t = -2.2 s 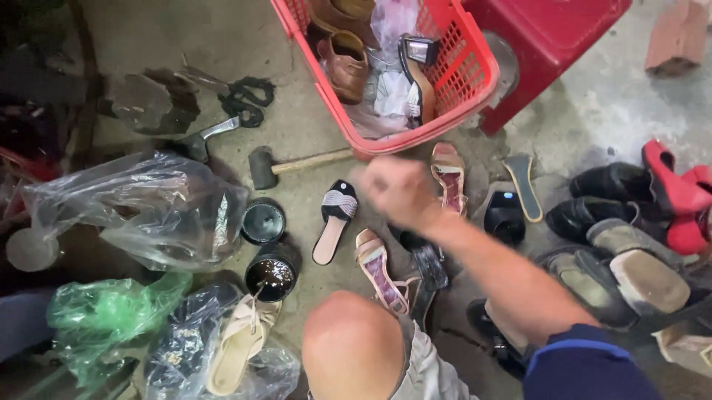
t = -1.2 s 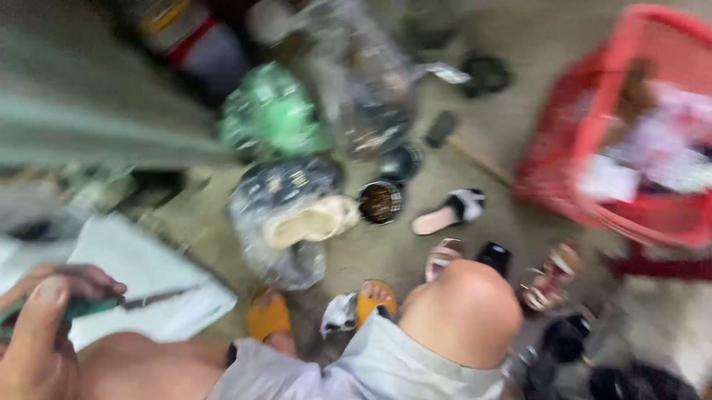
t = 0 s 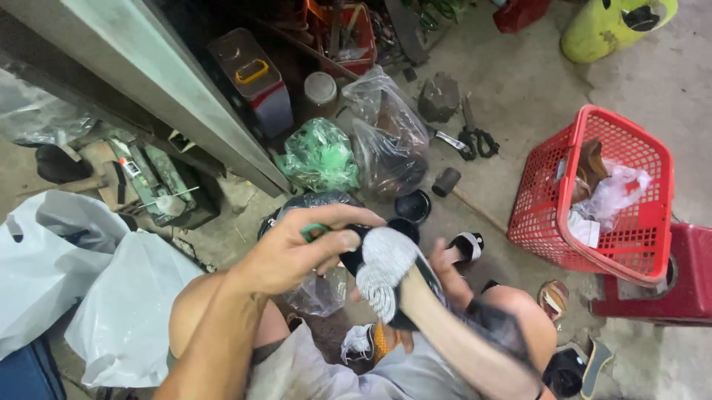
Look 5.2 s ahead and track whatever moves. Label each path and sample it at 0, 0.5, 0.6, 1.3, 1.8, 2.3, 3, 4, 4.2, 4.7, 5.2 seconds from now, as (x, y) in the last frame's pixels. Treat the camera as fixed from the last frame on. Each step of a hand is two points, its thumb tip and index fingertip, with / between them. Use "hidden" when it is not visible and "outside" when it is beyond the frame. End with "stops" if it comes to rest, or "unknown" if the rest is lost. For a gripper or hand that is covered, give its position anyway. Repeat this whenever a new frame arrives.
black heeled sandal with silver strap: (428, 306) (409, 267) (404, 262) (420, 269) (415, 276) (416, 274) (422, 265) (408, 256) (414, 253) (400, 254) (403, 259)
green-handled scissors: (316, 232) (344, 231) (359, 241) (386, 248) (386, 261) (386, 265) (386, 264) (365, 257) (372, 245) (365, 241) (364, 245)
left hand: (359, 236)/(380, 215) (397, 232)/(396, 224) (404, 241)/(397, 232) (409, 234)/(426, 215) (400, 244)/(417, 233) (395, 260)/(423, 256) (403, 248)/(410, 247) (387, 251)/(404, 244) (402, 245)/(398, 216) (377, 240)/(385, 211) (380, 245)/(387, 221)
right hand: (464, 229)/(392, 232) (461, 206)/(407, 209) (462, 204)/(408, 213) (468, 208)/(426, 233) (464, 212)/(403, 221) (461, 209)/(403, 210) (479, 216)/(423, 207) (418, 232)/(438, 199) (419, 234)/(440, 195) (416, 242)/(439, 191) (416, 246)/(434, 190)

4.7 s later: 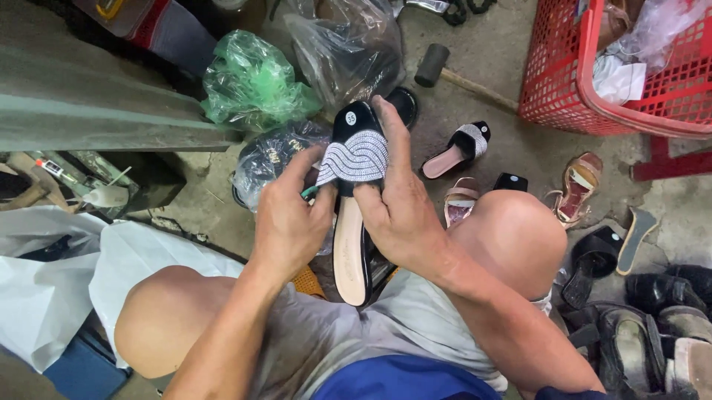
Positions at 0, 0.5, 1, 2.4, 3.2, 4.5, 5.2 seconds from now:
black heeled sandal with silver strap: (352, 200) (358, 203) (354, 210) (326, 187) (336, 168) (341, 164) (324, 167)
green-handled scissors: (310, 192) (313, 195) (302, 184) (273, 187) (304, 205) (279, 200) (289, 179)
left hand: (326, 186)/(327, 145) (331, 190)/(337, 156) (323, 173)/(333, 186) (293, 184)/(294, 149) (305, 202)/(316, 164) (306, 188)/(317, 169) (301, 172)/(303, 161)
right hand: (364, 182)/(381, 103) (368, 185)/(375, 101) (359, 175)/(358, 118) (325, 177)/(333, 88) (345, 160)/(363, 77) (338, 146)/(363, 76) (321, 158)/(337, 82)

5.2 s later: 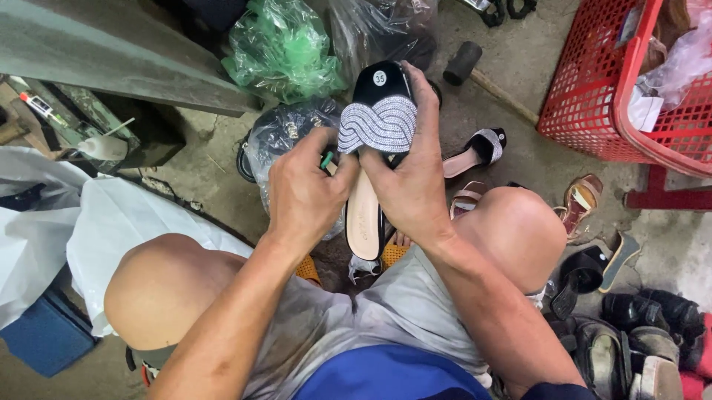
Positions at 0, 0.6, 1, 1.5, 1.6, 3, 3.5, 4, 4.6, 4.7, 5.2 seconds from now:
black heeled sandal with silver strap: (370, 156) (379, 156) (393, 155) (382, 181) (381, 179) (393, 140) (390, 134) (395, 137) (497, 181) (497, 181) (507, 184)
green-handled scissors: (328, 162) (330, 160) (295, 160) (267, 162) (271, 163) (314, 178) (355, 193) (348, 197) (325, 234) (387, 250) (489, 209)
left hand: (342, 156)/(344, 145) (348, 148)/(354, 143) (331, 145)/(340, 122) (308, 158)/(330, 139) (318, 158)/(329, 138) (365, 172)/(353, 141) (401, 209)/(346, 112) (393, 203)/(358, 124) (356, 210)/(373, 205) (410, 235)/(413, 222) (472, 237)/(489, 210)
right hand: (371, 145)/(408, 68) (368, 129)/(416, 65) (378, 124)/(423, 64) (352, 167)/(382, 76) (354, 156)/(387, 75) (413, 126)/(447, 50) (400, 118)/(437, 49) (426, 115)/(453, 44) (523, 157)/(552, 89) (524, 160)/(553, 94) (528, 164)/(563, 96)

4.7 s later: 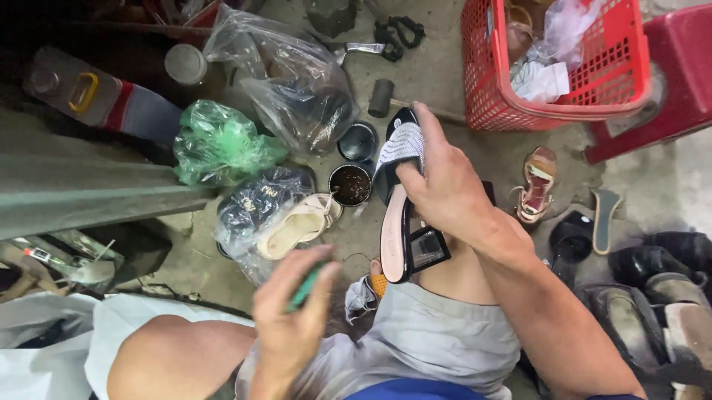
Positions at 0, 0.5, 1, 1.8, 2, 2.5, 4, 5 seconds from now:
black heeled sandal with silver strap: (400, 191) (413, 190) (429, 160) (412, 150) (412, 150) (421, 166) (426, 177) (427, 159)
green-handled scissors: (306, 284) (390, 219) (329, 206) (354, 198) (363, 207) (327, 212) (394, 218) (400, 237)
left hand: (324, 264)/(324, 252) (382, 249)/(393, 219) (337, 212)/(334, 206) (356, 211)/(353, 190) (362, 217)/(358, 198) (309, 218)/(317, 217) (399, 226)/(397, 209) (404, 227)/(400, 207)
right hand: (410, 167)/(414, 106) (422, 168)/(428, 104) (442, 147)/(454, 81) (418, 138)/(424, 81) (419, 143)/(419, 82) (431, 154)/(434, 87) (439, 162)/(443, 88) (438, 144)/(453, 72)

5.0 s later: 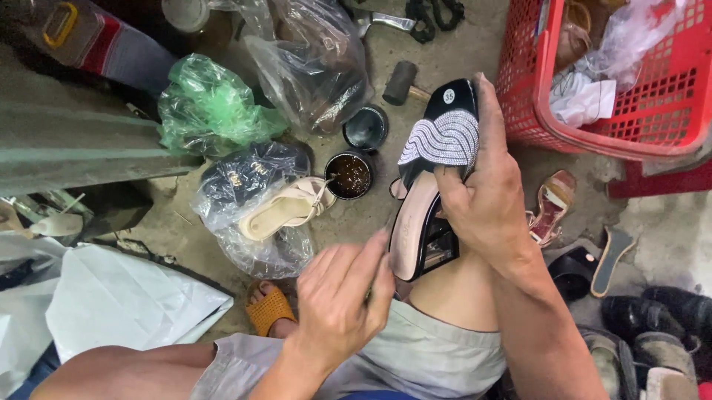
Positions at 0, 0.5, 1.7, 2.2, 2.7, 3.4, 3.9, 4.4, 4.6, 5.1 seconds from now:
black heeled sandal with silver strap: (429, 178) (423, 185) (433, 177) (427, 172) (424, 169) (414, 180) (405, 196) (402, 201) (400, 202) (398, 196)
green-handled scissors: (378, 267) (364, 253) (352, 187) (355, 194) (353, 184) (305, 217) (355, 231) (360, 208) (363, 206) (362, 231)
left hand: (385, 256)/(384, 233) (372, 237)/(375, 219) (353, 195)/(352, 184) (353, 198)/(354, 186) (355, 191)/(354, 179) (277, 228)/(290, 219) (358, 237)/(358, 218) (358, 227)/(358, 208) (359, 229)/(360, 210) (365, 232)/(365, 218)
right hand: (446, 163)/(482, 81) (443, 166)/(464, 94) (450, 162)/(472, 90) (441, 156)/(458, 86) (438, 156)/(454, 84) (429, 163)/(447, 89) (419, 172)/(431, 107) (415, 175)/(425, 107) (413, 177)/(421, 107) (416, 177)/(424, 96)

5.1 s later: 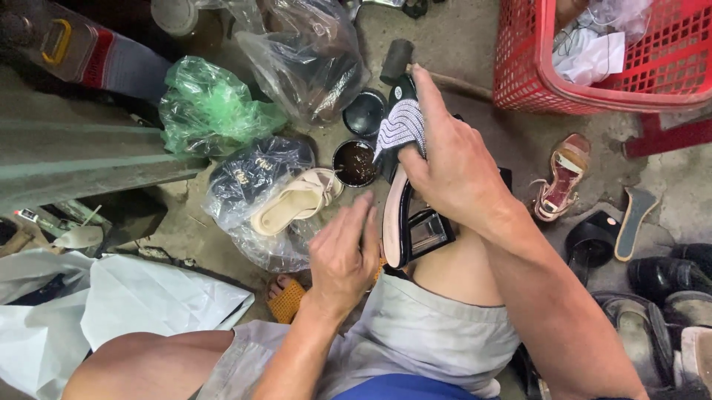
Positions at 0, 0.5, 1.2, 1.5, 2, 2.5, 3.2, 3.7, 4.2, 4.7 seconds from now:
green-handled scissors: (367, 211) (356, 231) (359, 196) (353, 172) (359, 183) (350, 192) (337, 201) (331, 183) (337, 181) (358, 191)
left hand: (371, 212)/(369, 197) (368, 224)/(367, 208) (363, 200)/(361, 184) (356, 180)/(358, 164) (358, 195)/(361, 179) (359, 186)/(360, 170) (348, 201)/(349, 185) (333, 197)/(337, 182) (338, 197)/(337, 181) (360, 198)/(360, 182)
right hand: (417, 151)/(417, 66) (418, 138)/(430, 63) (407, 141)/(403, 80) (397, 146)/(399, 82) (398, 146)/(402, 86) (399, 143)/(402, 81) (402, 143)/(404, 95) (399, 145)/(396, 97) (402, 143)/(405, 86) (399, 145)/(396, 78)

